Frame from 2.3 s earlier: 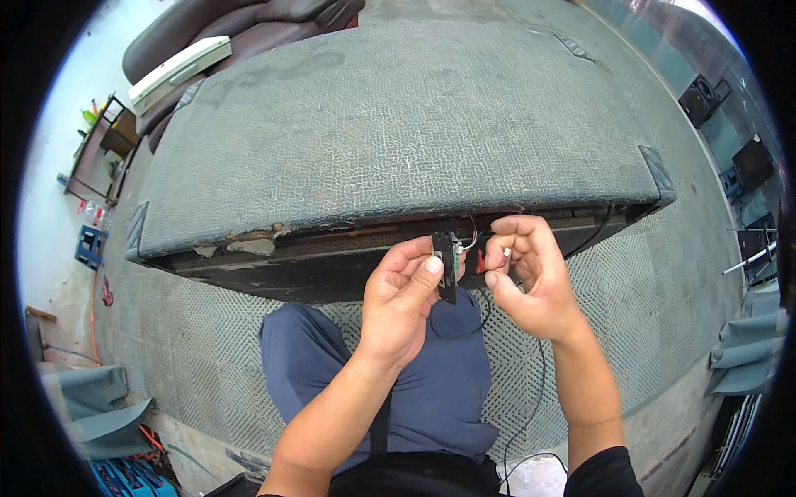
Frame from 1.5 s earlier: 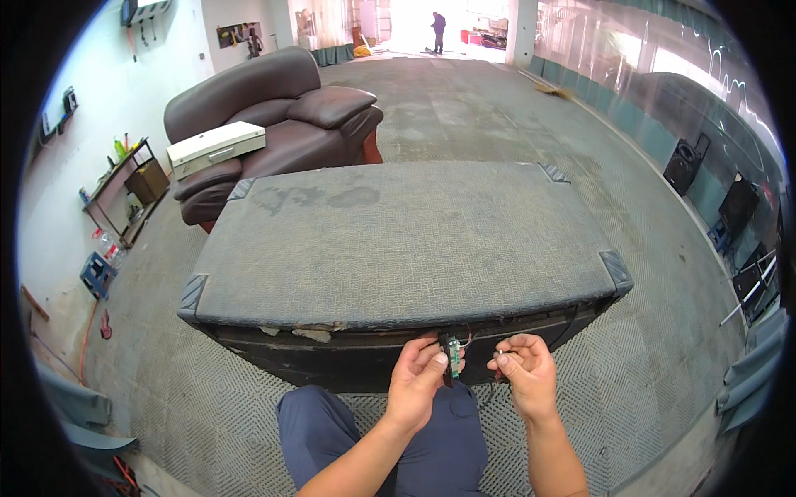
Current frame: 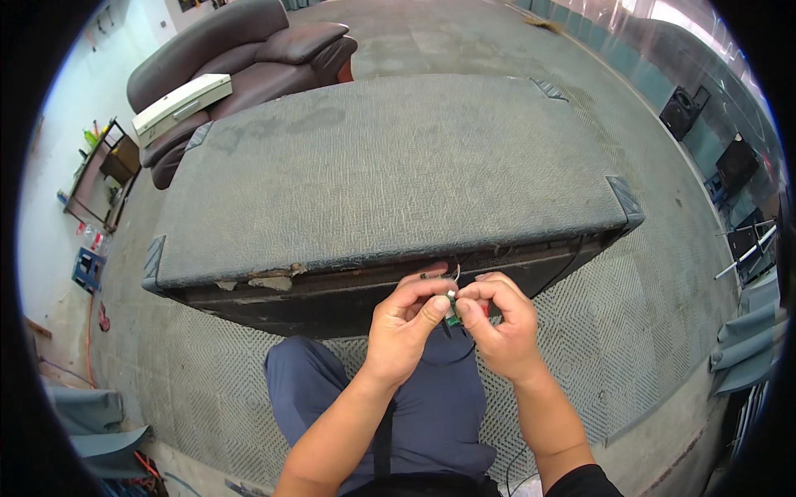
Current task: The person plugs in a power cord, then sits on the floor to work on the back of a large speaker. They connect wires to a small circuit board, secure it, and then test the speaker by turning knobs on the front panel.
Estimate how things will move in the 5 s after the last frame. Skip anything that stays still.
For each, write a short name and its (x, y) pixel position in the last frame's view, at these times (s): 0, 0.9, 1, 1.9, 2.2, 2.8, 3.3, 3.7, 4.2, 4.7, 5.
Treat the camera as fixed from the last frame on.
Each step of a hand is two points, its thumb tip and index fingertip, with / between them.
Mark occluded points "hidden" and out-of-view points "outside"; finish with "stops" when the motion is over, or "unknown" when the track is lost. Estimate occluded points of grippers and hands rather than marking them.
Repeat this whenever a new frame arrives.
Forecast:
small green circuit board with black faceplate: (450, 312) (444, 293) (444, 293) (443, 290) (443, 293) stops
left hand: (443, 302)/(446, 278) (451, 310)/(434, 273) (452, 310)/(435, 272) (454, 308)/(439, 273) (455, 310)/(440, 275) (452, 311)/(442, 277) (451, 312)/(443, 281) (451, 310)/(441, 280) (451, 311)/(437, 285) (447, 314)/(434, 294) (449, 316)/(433, 290)

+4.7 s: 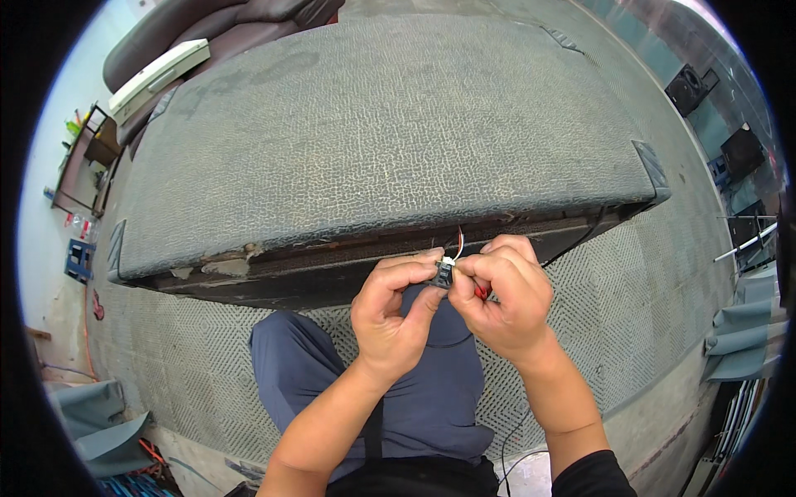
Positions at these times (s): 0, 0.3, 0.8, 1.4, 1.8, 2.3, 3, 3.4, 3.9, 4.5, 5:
black lead with red clip and white connector: (479, 288) (481, 288) (487, 279) (492, 275) (491, 273) (491, 274) (495, 270) (480, 268) (492, 275) (493, 268) (487, 271)
left hand: (445, 292)/(428, 270) (447, 295)/(427, 265) (436, 285)/(412, 235) (435, 281)/(412, 232) (435, 278)/(417, 231) (439, 278)/(418, 233) (441, 273)/(430, 235) (441, 270)/(432, 241) (443, 271)/(433, 244) (441, 266)/(427, 238) (442, 270)/(431, 237)
right hand: (459, 268)/(464, 266) (460, 271)/(466, 269) (461, 267)/(467, 259) (474, 257)/(472, 252) (470, 262)/(471, 251) (469, 262)/(468, 251) (473, 264)/(471, 253) (476, 263)/(471, 253) (472, 271)/(469, 255) (468, 261)/(470, 248) (466, 262)/(467, 252)

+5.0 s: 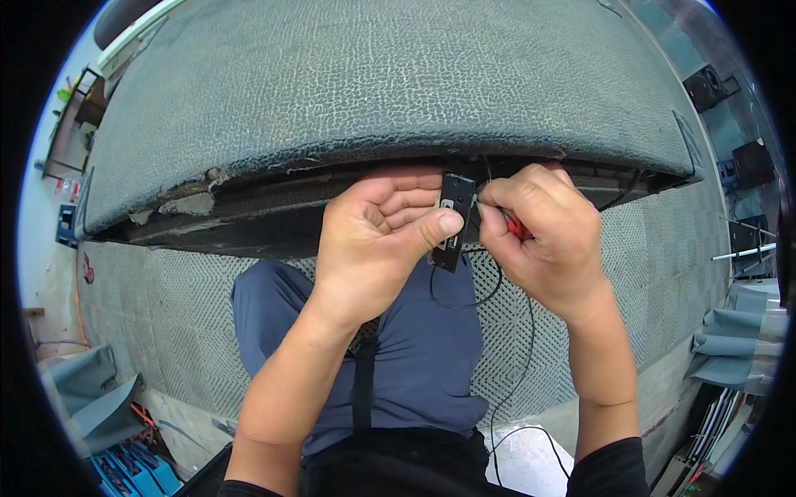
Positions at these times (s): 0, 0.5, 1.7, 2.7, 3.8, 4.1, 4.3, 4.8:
left hand: (459, 217)/(445, 177) (449, 218)/(432, 177) (433, 229)/(427, 179) (432, 221)/(431, 161) (436, 217)/(431, 163) (433, 218)/(434, 171) (428, 208)/(437, 171) (424, 197)/(444, 173)
right hand: (486, 211)/(490, 198) (477, 215)/(490, 200) (482, 230)/(489, 211) (515, 224)/(492, 214) (485, 232)/(494, 210) (485, 229)/(497, 215) (484, 230)/(500, 215) (492, 232)/(506, 211)

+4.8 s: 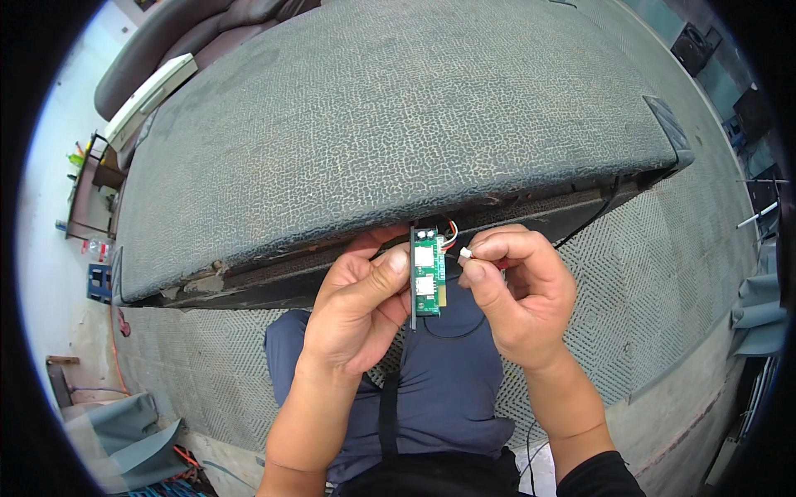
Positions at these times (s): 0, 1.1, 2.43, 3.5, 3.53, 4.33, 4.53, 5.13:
small green circuit board with black faceplate: (427, 272) (424, 272) (429, 280) (443, 294) (446, 291) (450, 288) (446, 287) (386, 244)
black lead with red clip and white connector: (483, 261) (533, 258) (528, 294) (521, 315) (521, 312) (522, 313) (531, 308) (599, 60)
left hand: (396, 253)/(418, 224) (406, 283)/(392, 241) (420, 297)/(407, 257) (424, 305)/(400, 265) (426, 304)/(401, 265) (427, 288)/(403, 257) (418, 293)/(397, 262) (215, 237)/(198, 223)
right hand: (465, 273)/(474, 253) (551, 254)/(538, 229) (504, 301)/(511, 289) (490, 319)/(496, 291) (491, 320)/(498, 291) (492, 318)/(486, 286) (501, 303)/(497, 274) (602, 64)/(599, 59)

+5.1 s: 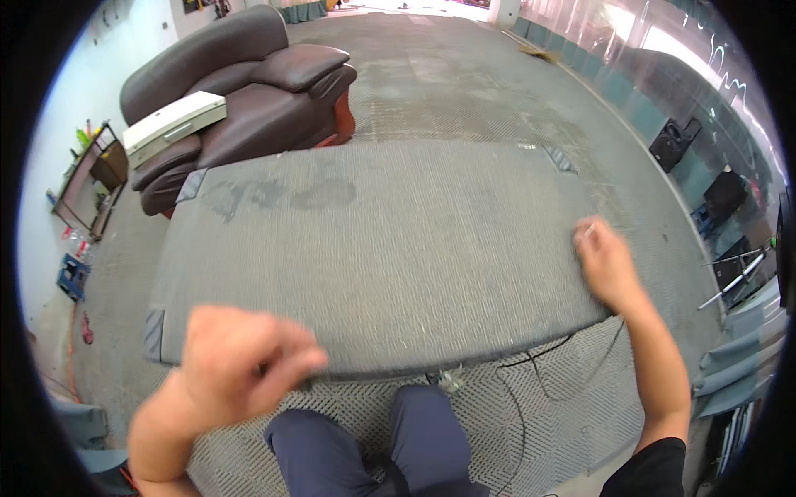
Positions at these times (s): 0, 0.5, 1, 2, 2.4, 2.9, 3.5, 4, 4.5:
black lead with red clip and white connector: (586, 232) (588, 299) (601, 333) (548, 189) (573, 204) (580, 209) (588, 210) (580, 219) (596, 224)
left hand: (313, 354)/(300, 342) (360, 177)/(344, 183) (356, 204)/(344, 203) (358, 209)/(344, 212) (357, 206)/(343, 210) (351, 196)/(335, 208) (348, 200)/(333, 193) (347, 205)/(338, 191) (333, 185)/(326, 186)
right hand: (587, 236)/(585, 231) (582, 296)/(580, 288) (591, 335)/(591, 326) (550, 186)/(545, 191) (567, 208)/(559, 191) (573, 218)/(567, 203) (579, 219)/(572, 203) (570, 219)/(565, 208) (582, 231)/(590, 204)

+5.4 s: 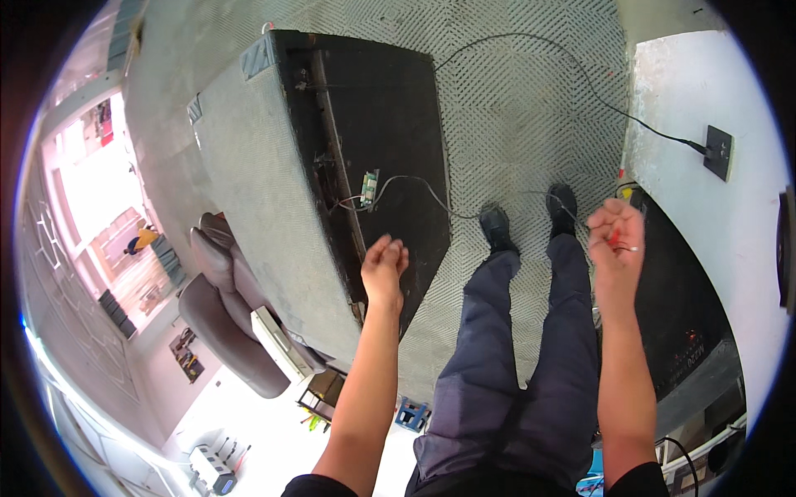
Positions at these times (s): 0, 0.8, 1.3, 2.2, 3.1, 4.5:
small green circuit board with black faceplate: (369, 189) (375, 188) (380, 214) (389, 220) stops
black lead with red clip and white connector: (617, 240) (622, 157) (454, 216) (402, 218) (396, 219) (388, 215)
left hand: (394, 242)/(389, 236) (364, 208)/(377, 209) (378, 235)/(384, 232) (396, 231)/(383, 228) (389, 231)/(378, 226) (399, 228)/(379, 224)
right hand: (593, 238)/(607, 200) (600, 154)/(594, 118) (462, 219)/(449, 187) (391, 223)/(387, 218) (390, 223)/(387, 215) (386, 216)/(385, 211)

